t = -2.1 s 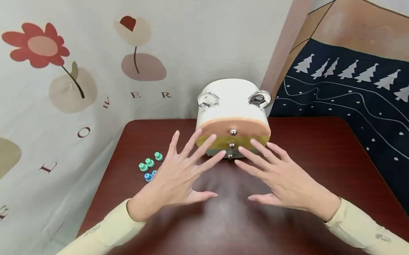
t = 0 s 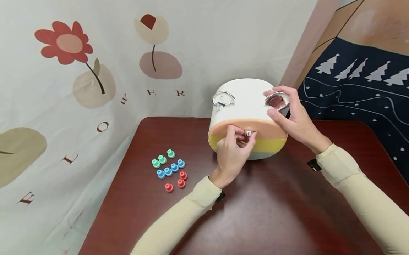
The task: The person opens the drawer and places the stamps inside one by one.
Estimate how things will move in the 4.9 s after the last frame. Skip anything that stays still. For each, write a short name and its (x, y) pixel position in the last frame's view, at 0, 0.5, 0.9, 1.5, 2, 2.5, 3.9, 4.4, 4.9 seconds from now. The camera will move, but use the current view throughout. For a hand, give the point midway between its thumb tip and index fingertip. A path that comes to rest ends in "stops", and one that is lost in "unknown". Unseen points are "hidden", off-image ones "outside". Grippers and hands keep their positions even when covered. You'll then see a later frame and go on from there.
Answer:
peach drawer with silver knob: (248, 128) (248, 132) (249, 138) (250, 145) (249, 150) stops
left hand: (246, 135) (244, 139) (245, 152) (244, 168) (244, 178) (238, 182) (194, 179) (179, 180) (167, 181)

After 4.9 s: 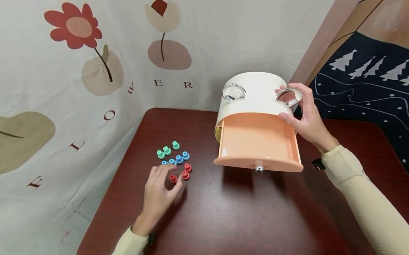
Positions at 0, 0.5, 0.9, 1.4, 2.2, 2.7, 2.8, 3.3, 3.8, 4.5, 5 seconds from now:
small red stamp: (173, 178) (173, 178) (174, 179) (174, 180) (173, 165) (184, 155) (189, 152) (206, 141) (220, 136) (231, 138) (233, 140)
left hand: (173, 173) (166, 180) (167, 181) (165, 181) (163, 166) (175, 156) (180, 152) (198, 142) (212, 136) (226, 137) (229, 140)

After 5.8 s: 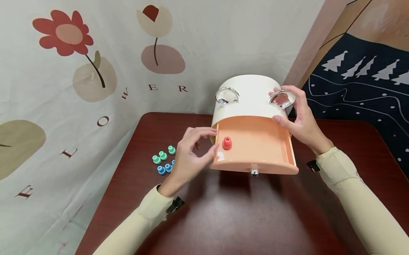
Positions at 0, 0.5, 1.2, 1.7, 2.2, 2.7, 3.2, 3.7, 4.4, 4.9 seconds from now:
left hand: (212, 140) (196, 143) (183, 151) (178, 161) (176, 170) (177, 178) (178, 181) (177, 184) (179, 185) (180, 176)

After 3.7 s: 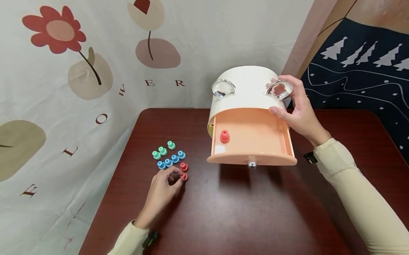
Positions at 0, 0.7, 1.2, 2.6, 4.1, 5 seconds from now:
small red stamp: (184, 177) (185, 178) (185, 170) (198, 140) (236, 131) (242, 136)
left hand: (176, 179) (178, 179) (179, 171) (191, 139) (229, 129) (236, 134)

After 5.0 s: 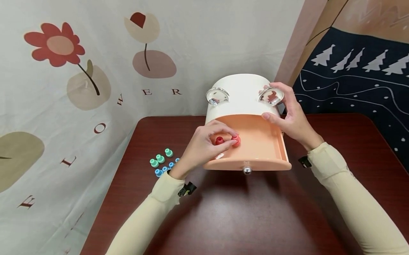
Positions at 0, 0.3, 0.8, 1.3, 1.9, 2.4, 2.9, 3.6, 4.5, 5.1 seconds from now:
left hand: (231, 140) (232, 140) (232, 141) (225, 138) (205, 134) (191, 138) (182, 147) (180, 160) (176, 173) (177, 176)

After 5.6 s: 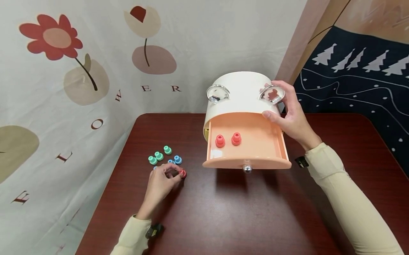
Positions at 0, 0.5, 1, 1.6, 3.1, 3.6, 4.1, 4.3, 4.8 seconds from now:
small red stamp: (183, 174) (185, 169) (187, 160) (192, 150) (227, 147) (231, 149) stops
left hand: (177, 174) (177, 169) (179, 159) (183, 149) (220, 146) (224, 148) (227, 147) (226, 147) (218, 147)

